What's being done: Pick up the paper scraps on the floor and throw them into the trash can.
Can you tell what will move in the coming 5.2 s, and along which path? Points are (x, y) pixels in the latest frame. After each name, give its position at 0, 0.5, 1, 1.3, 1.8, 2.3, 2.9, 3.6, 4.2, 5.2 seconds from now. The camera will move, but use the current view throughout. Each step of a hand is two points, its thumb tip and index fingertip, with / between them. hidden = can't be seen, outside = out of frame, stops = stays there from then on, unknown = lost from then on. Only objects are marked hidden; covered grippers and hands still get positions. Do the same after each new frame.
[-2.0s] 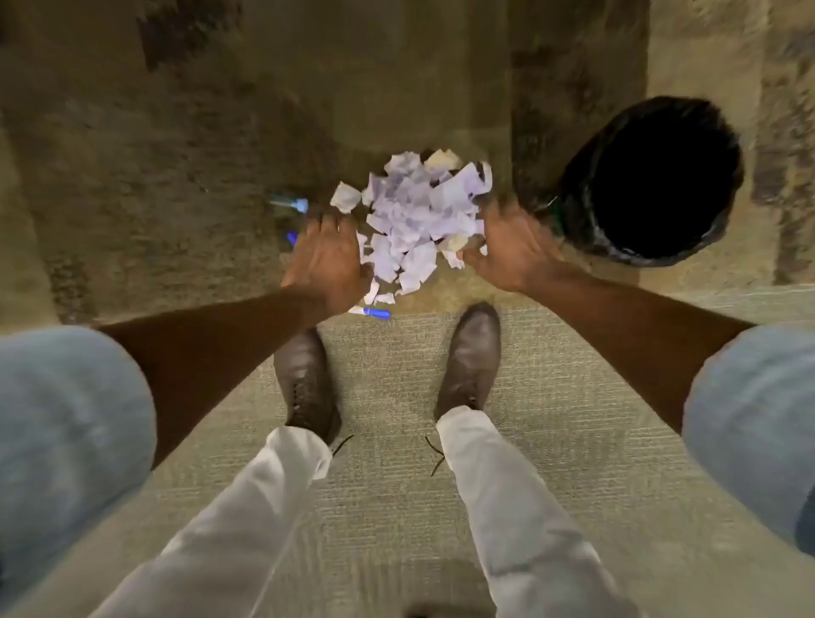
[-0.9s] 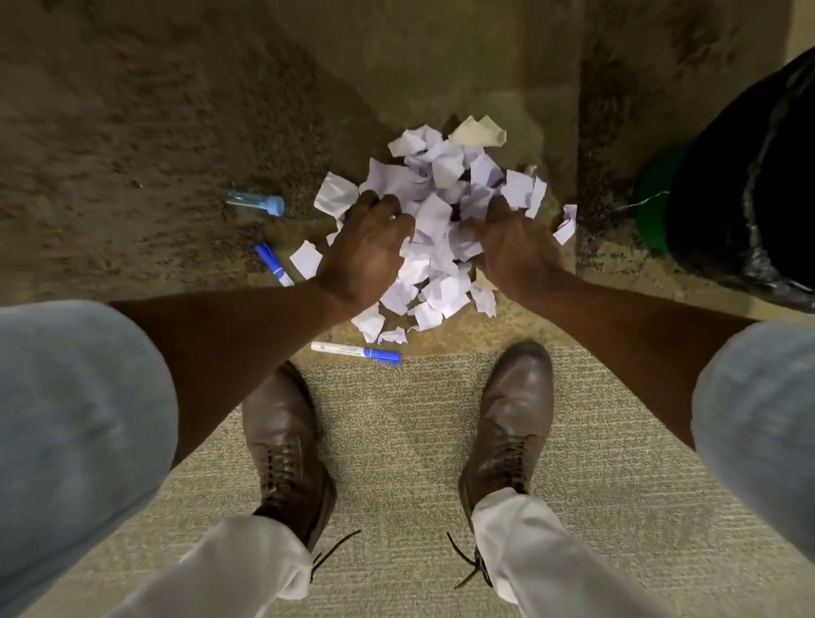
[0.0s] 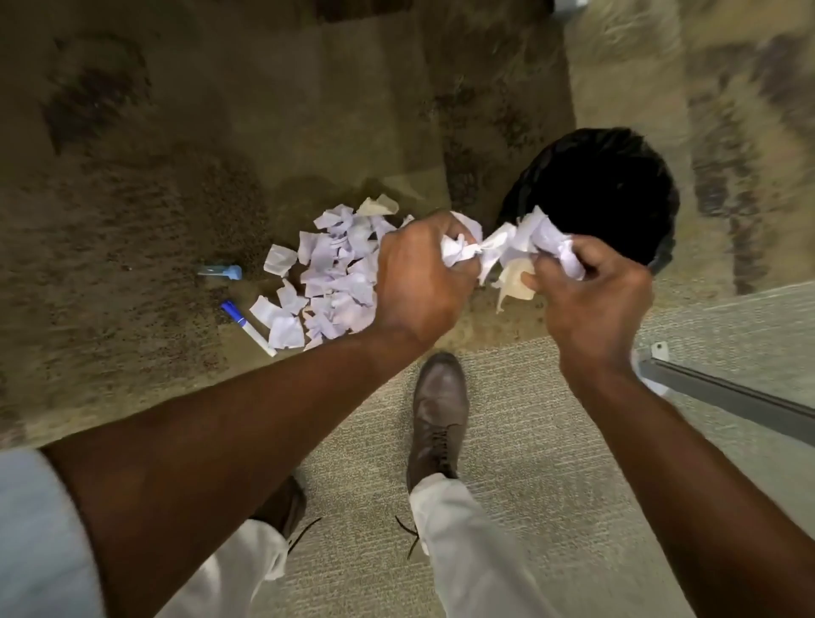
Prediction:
bunch of torn paper scraps: (509, 251) (613, 226) (346, 273) (346, 273) (345, 279) (360, 297) (455, 292) (588, 238) (358, 301) (365, 316)
left hand: (472, 253)/(467, 244) (619, 227)/(588, 200) (427, 311)/(427, 313) (342, 352)/(297, 298) (347, 317)/(329, 233) (323, 302)/(334, 286) (418, 284)/(427, 282) (596, 262)/(586, 194) (359, 357)/(327, 312) (346, 343)/(356, 307)
right hand: (540, 254)/(545, 240) (617, 244)/(645, 222) (475, 291)/(478, 280) (382, 334)/(419, 268) (354, 291)/(354, 224) (385, 279)/(380, 272) (471, 284)/(478, 275) (644, 225)/(642, 207) (430, 326)/(453, 299) (371, 356)/(379, 292)

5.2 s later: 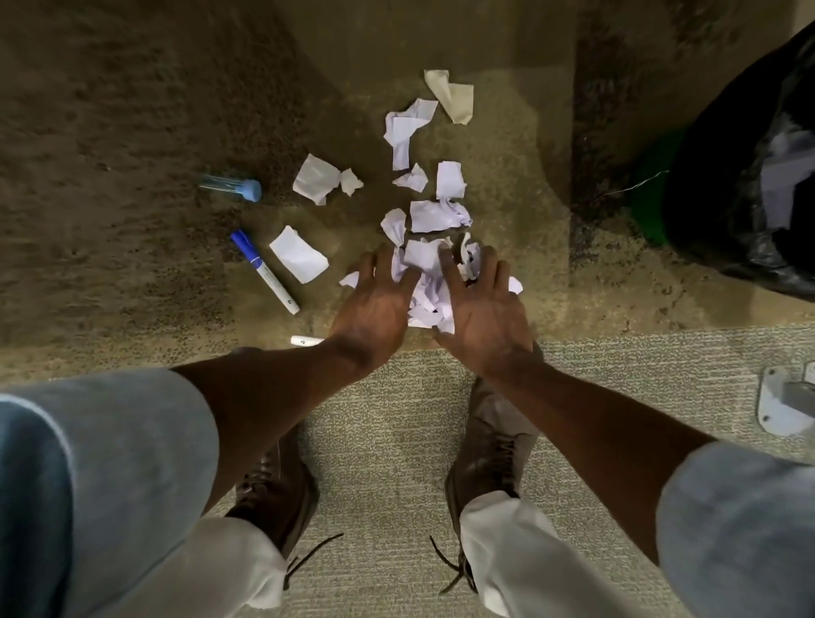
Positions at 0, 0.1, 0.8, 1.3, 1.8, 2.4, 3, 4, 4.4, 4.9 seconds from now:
bunch of torn paper scraps: (430, 274) (429, 274) (504, 258) outside outside outside (418, 273) (446, 299) (760, 242) outside
left hand: (397, 310)/(417, 260) (391, 308)/(414, 268) (451, 286)/(461, 263) outside outside (369, 342)/(374, 260) (403, 334)/(423, 219) (386, 290)/(369, 285) (638, 242)/(611, 245) outside
right hand: (429, 331)/(453, 243) (446, 318)/(449, 243) (539, 257)/(556, 241) outside outside (428, 387)/(466, 298) (412, 307)/(437, 239) (480, 298)/(477, 288) (802, 221)/(810, 216) outside

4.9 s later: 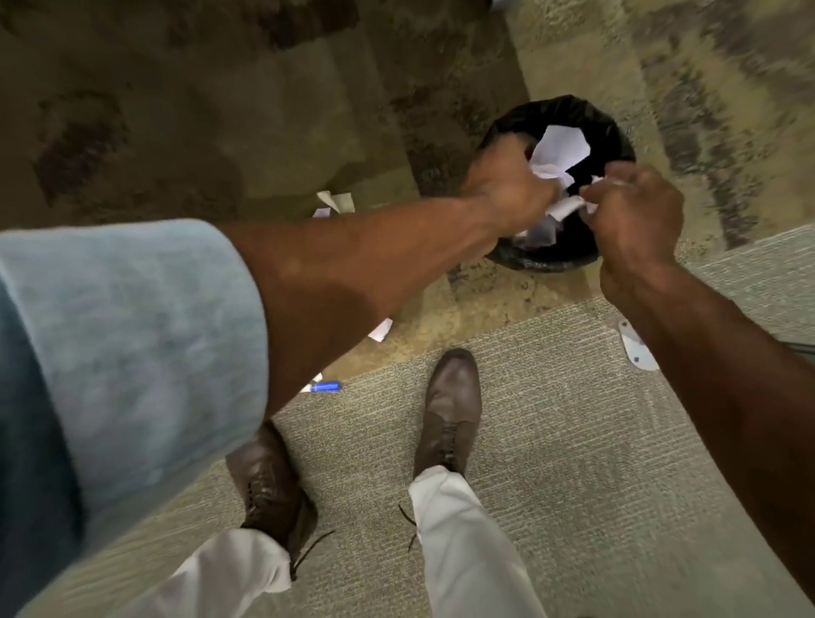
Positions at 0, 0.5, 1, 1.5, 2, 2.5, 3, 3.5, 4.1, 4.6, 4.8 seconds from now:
bunch of torn paper scraps: (560, 178) (532, 194) (532, 194) (344, 327) (340, 328) (342, 329) (344, 319) (350, 279) (375, 291) (504, 235) (567, 196)
left hand: (561, 183)/(537, 164) (421, 269)/(427, 278) (318, 372)/(294, 355) (309, 366)/(302, 354) (284, 349)/(278, 343) (277, 347)/(267, 335) (280, 325)/(272, 309) (294, 301)/(293, 300) (307, 309)/(307, 304) (470, 223)/(459, 229) (544, 172)/(531, 182)
right hand: (578, 189)/(592, 168) (489, 244)/(490, 228) (375, 347)/(377, 310) (363, 333)/(358, 309) (363, 326)/(363, 309) (364, 327)/(363, 316) (366, 316)/(361, 303) (362, 288)/(353, 248) (374, 287)/(373, 284) (484, 217)/(499, 218) (553, 183)/(564, 192)

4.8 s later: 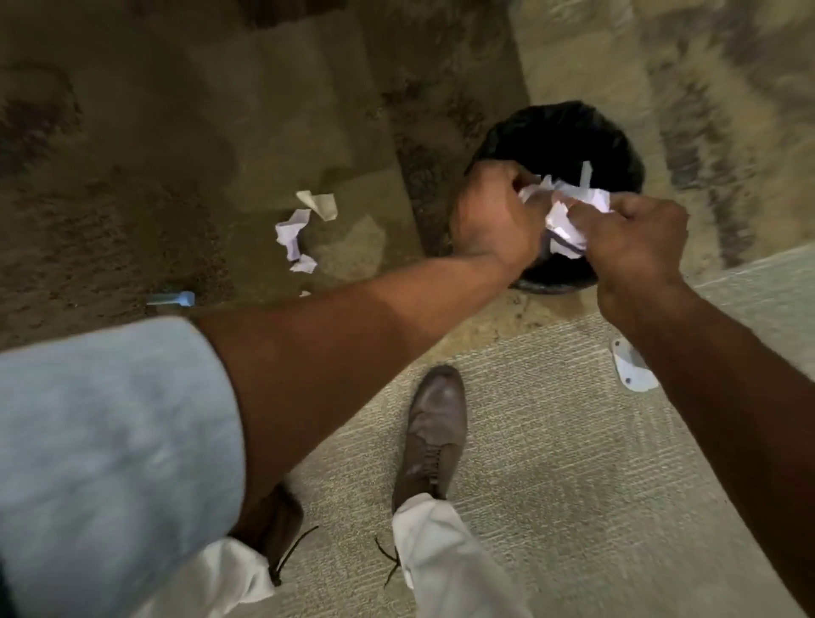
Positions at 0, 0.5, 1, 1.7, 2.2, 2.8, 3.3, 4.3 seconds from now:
bunch of torn paper scraps: (567, 213) (538, 215) (538, 215) (306, 249) (320, 276) (396, 293) (526, 224) (503, 226)
left hand: (547, 190)/(531, 200) (514, 186)/(501, 186) (301, 319)/(251, 308) (299, 318)/(312, 310) (292, 328)/(306, 309) (287, 341)/(293, 337) (480, 234)/(475, 225) (277, 383)/(264, 370)
right hand: (556, 201)/(566, 210) (583, 191)/(577, 189) (316, 268)/(331, 213) (299, 275)/(274, 249) (309, 282)/(305, 275) (376, 307)/(382, 306) (509, 226)/(519, 229) (350, 323)/(343, 321)

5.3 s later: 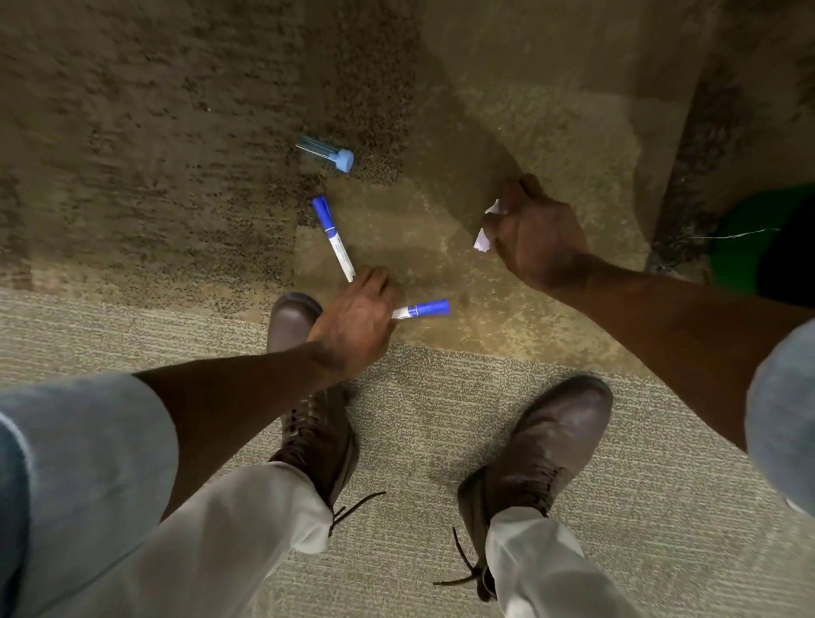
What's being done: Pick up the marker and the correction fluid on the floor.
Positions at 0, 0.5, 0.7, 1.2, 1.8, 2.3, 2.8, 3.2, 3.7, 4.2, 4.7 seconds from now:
white marker with blue cap: (405, 312) (388, 259) (339, 241) (349, 237) (536, 266) (438, 291) (279, 290) (268, 260) (270, 294) (242, 294) (273, 295)
white marker with blue cap: (336, 242) (336, 242) (334, 239) (342, 238) (536, 265) (429, 294) (255, 294) (240, 262) (235, 296) (203, 299) (218, 306)
light blue correction fluid bottle: (326, 153) (326, 153) (326, 153) (326, 153) (326, 153) (326, 153) (326, 153) (326, 153) (326, 153) (338, 204) (441, 283)
bunch of torn paper scraps: (488, 229) (486, 220) (491, 234) (531, 259) outside outside stops
left hand: (392, 320)/(389, 301) (389, 278)/(369, 280) (351, 258)/(326, 264) (363, 260)/(349, 264) (531, 293)/(520, 288) (436, 328)/(417, 320) (284, 317)/(264, 313) (269, 286)/(253, 286) (263, 321)/(243, 316) (233, 323)/(214, 321) (261, 349)/(231, 336)
right hand: (495, 230)/(493, 236) (496, 233)/(471, 216) (505, 245)/(486, 229) (549, 251)/(547, 255) outside outside/(801, 216) (382, 194)/(375, 196) (315, 174)/(340, 153) (314, 169)/(276, 135) (327, 195)/(325, 184) (412, 307)/(439, 279)

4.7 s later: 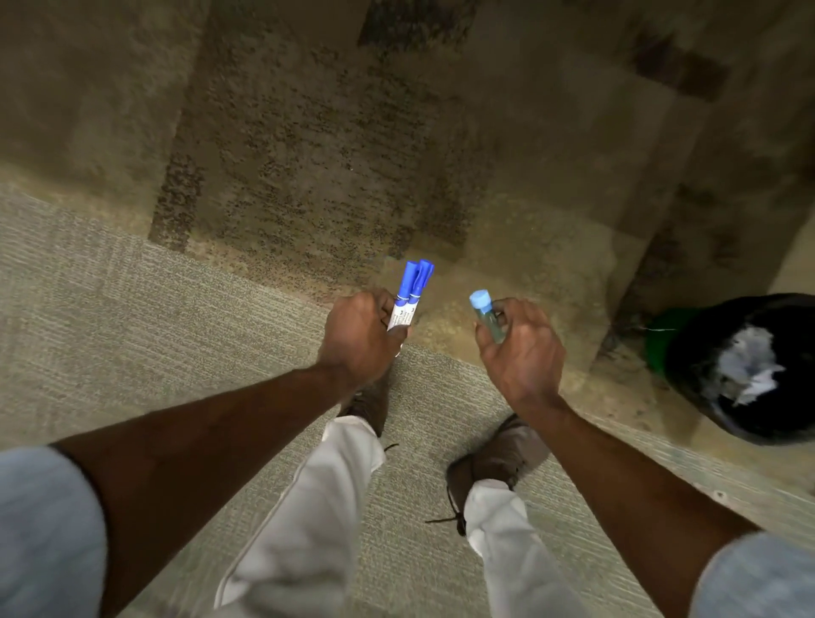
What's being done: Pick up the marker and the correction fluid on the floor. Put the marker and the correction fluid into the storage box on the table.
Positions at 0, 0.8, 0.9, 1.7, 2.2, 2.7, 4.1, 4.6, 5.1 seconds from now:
white marker with blue cap: (413, 302) (788, 423) outside hidden hidden hidden hidden hidden hidden
white marker with blue cap: (401, 302) (749, 416) outside hidden hidden hidden hidden hidden hidden
light blue correction fluid bottle: (486, 316) (814, 484) outside hidden hidden hidden hidden hidden hidden
left hand: (410, 327)/(397, 317) (772, 522)/(737, 483) outside unknown
right hand: (481, 324)/(497, 313) outside outside unknown

